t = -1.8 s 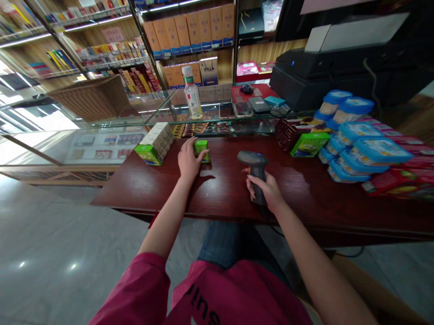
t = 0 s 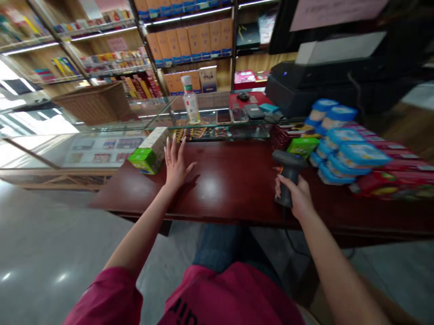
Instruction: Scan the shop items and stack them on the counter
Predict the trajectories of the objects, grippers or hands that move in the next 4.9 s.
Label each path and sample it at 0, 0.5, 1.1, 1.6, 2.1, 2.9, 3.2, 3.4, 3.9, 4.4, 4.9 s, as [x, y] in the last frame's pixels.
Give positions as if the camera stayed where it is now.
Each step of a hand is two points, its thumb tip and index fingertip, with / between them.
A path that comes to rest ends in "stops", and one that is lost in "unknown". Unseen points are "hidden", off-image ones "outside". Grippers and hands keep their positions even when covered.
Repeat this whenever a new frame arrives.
gray handheld barcode scanner: [289, 174] [330, 187] [313, 184] [248, 178] [251, 179] [252, 182] [252, 182] [251, 181] [252, 184] [253, 182] [292, 177]
small green box: [302, 147] [302, 147] [260, 157] [213, 160] [202, 155] [189, 154] [162, 175] [137, 171] [132, 169] [134, 168] [136, 169]
left hand: [198, 164]/[186, 142] [299, 156]/[318, 135] [248, 161]/[256, 152] [201, 166]/[206, 156] [196, 156]/[195, 146] [198, 158]/[196, 147] [172, 176]/[169, 162] [153, 180]/[144, 163] [145, 176]/[137, 157] [150, 175]/[137, 156] [250, 159]/[259, 140]
right hand: [276, 176]/[278, 171] [317, 184]/[316, 179] [299, 183]/[296, 180] [240, 181]/[239, 179] [242, 181]/[241, 178] [243, 183]/[241, 178] [243, 183]/[241, 179] [242, 183]/[240, 180] [243, 185]/[241, 180] [245, 182]/[243, 179] [283, 179]/[284, 173]

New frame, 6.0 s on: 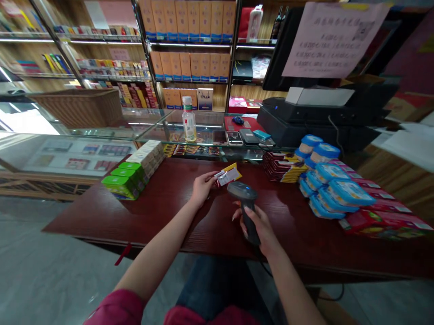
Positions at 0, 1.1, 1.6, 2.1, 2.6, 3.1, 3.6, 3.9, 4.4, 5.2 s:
gray handheld barcode scanner: [248, 207] [249, 209] [253, 210] [262, 207] [304, 213] [253, 202] [233, 198] [235, 198] [238, 199] [239, 197]
flat maroon and yellow packet: [228, 174] [178, 174] [174, 162] [175, 160] [175, 160] [175, 160] [175, 160] [175, 160] [175, 160] hidden
flat maroon and yellow packet: hidden hidden hidden hidden hidden [229, 173] [218, 175] [208, 170] [176, 159] [175, 158]
left hand: [218, 177]/[219, 173] [186, 186]/[189, 178] [187, 170]/[185, 161] [201, 173]/[205, 161] [278, 176]/[288, 163] [221, 173]/[221, 172] [210, 178]/[211, 175] [199, 174]/[203, 170] [165, 168]/[173, 162] [181, 169]/[176, 159]
right hand: [243, 206]/[237, 204] [243, 210]/[238, 206] [248, 210]/[241, 205] [256, 209]/[254, 203] [288, 212]/[290, 204] [248, 208]/[247, 203] [228, 208]/[230, 202] [230, 206]/[230, 204] stops

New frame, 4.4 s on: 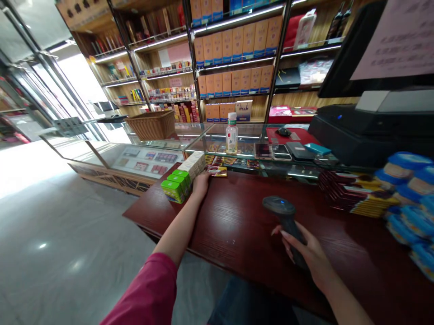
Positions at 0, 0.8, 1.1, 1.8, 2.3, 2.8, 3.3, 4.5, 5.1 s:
gray handheld barcode scanner: [288, 223] [289, 220] [348, 230] [400, 260] [280, 225] [284, 225] [285, 225] [347, 233] [419, 262]
flat maroon and yellow packet: hidden hidden hidden [347, 189] [264, 190] [261, 189] [219, 168] stops
left hand: [206, 176]/[213, 172] [220, 179]/[216, 168] [244, 190]/[246, 176] [321, 193]/[329, 187] [252, 190]/[252, 188] [250, 190]/[251, 186] [211, 174]/[217, 171] [281, 190]/[285, 177] [340, 199]/[352, 195]
right hand: [279, 228]/[276, 229] [282, 227]/[279, 228] [329, 233]/[332, 229] [376, 258]/[374, 244] [274, 231]/[272, 227] [276, 232]/[276, 231] [278, 230]/[277, 235] [324, 241]/[333, 234] [386, 260]/[387, 247]

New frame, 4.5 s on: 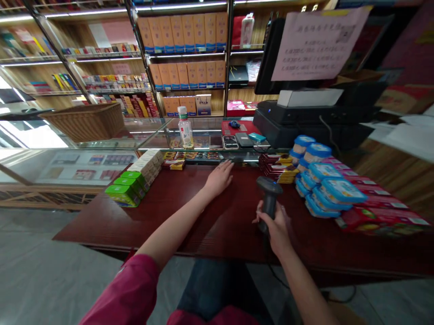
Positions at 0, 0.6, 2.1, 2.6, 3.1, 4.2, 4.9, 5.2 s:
gray handheld barcode scanner: [269, 200] [304, 207] [235, 208] [236, 207] [237, 207] [277, 195] [227, 193] [231, 192]
flat maroon and yellow packet: hidden hidden hidden hidden hidden [255, 168] [215, 176] [197, 164]
left hand: [231, 176]/[233, 164] [270, 176]/[277, 171] [174, 169]/[177, 167] [164, 168]/[167, 165] [175, 174]/[175, 164] [243, 172]/[248, 168] [208, 178]/[209, 174] [187, 170]/[192, 165]
right hand: [256, 209]/[263, 202] [289, 212]/[291, 203] [228, 218]/[229, 215] [228, 218]/[230, 216] [229, 216]/[231, 214] [269, 204]/[268, 196] [223, 205]/[225, 196] [225, 203]/[227, 197]

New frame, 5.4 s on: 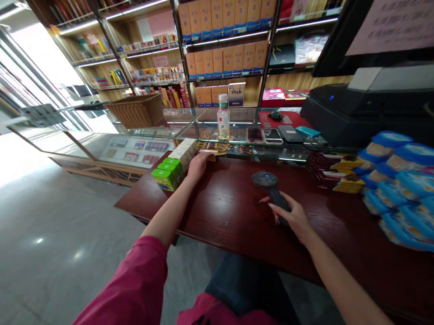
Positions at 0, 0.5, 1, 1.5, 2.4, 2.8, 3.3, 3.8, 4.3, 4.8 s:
gray handheld barcode scanner: [273, 192] [272, 194] [288, 189] [369, 212] [271, 192] [268, 193] [272, 192] [273, 193] [284, 189] [367, 213]
flat maroon and yellow packet: hidden hidden hidden hidden [248, 168] [249, 168] [223, 150] [210, 150] stops
left hand: [206, 159]/[214, 154] [208, 164]/[212, 155] [209, 166]/[211, 154] [312, 186]/[323, 174] [243, 170]/[244, 167] [238, 171]/[242, 167] [213, 158]/[217, 154] [205, 160]/[208, 151] [210, 164]/[209, 150] [313, 184]/[327, 170]
right hand: [267, 203]/[267, 197] [267, 204]/[265, 199] [279, 197]/[279, 193] [358, 211]/[356, 209] [269, 200]/[268, 191] [265, 201]/[265, 193] [269, 199]/[267, 194] [269, 198]/[264, 194] [278, 194]/[279, 192] [348, 215]/[355, 212]

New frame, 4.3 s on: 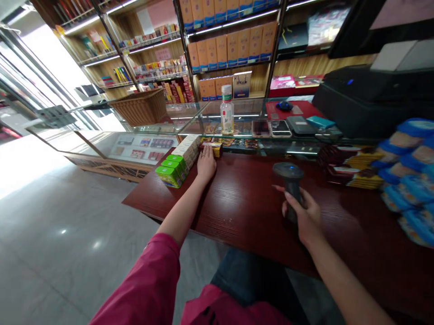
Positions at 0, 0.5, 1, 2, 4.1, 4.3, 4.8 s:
gray handheld barcode scanner: [292, 186] [389, 211] [378, 212] [289, 201] [368, 188] [327, 192] [308, 194]
flat maroon and yellow packet: hidden hidden [317, 167] [260, 155] [211, 143] stops
flat maroon and yellow packet: hidden hidden hidden hidden [323, 170] [280, 169] [278, 167]
left hand: [214, 160]/[213, 146] [325, 179]/[341, 164] [305, 172]/[312, 168] [250, 164]/[250, 159] [301, 173]/[309, 167] [267, 168]/[270, 166] [263, 169]/[267, 166]
right hand: [286, 190]/[287, 188] [366, 213]/[373, 211] [362, 221]/[364, 213] [282, 207]/[282, 199] [339, 191]/[346, 186] [315, 203]/[319, 199] [301, 208]/[305, 203]

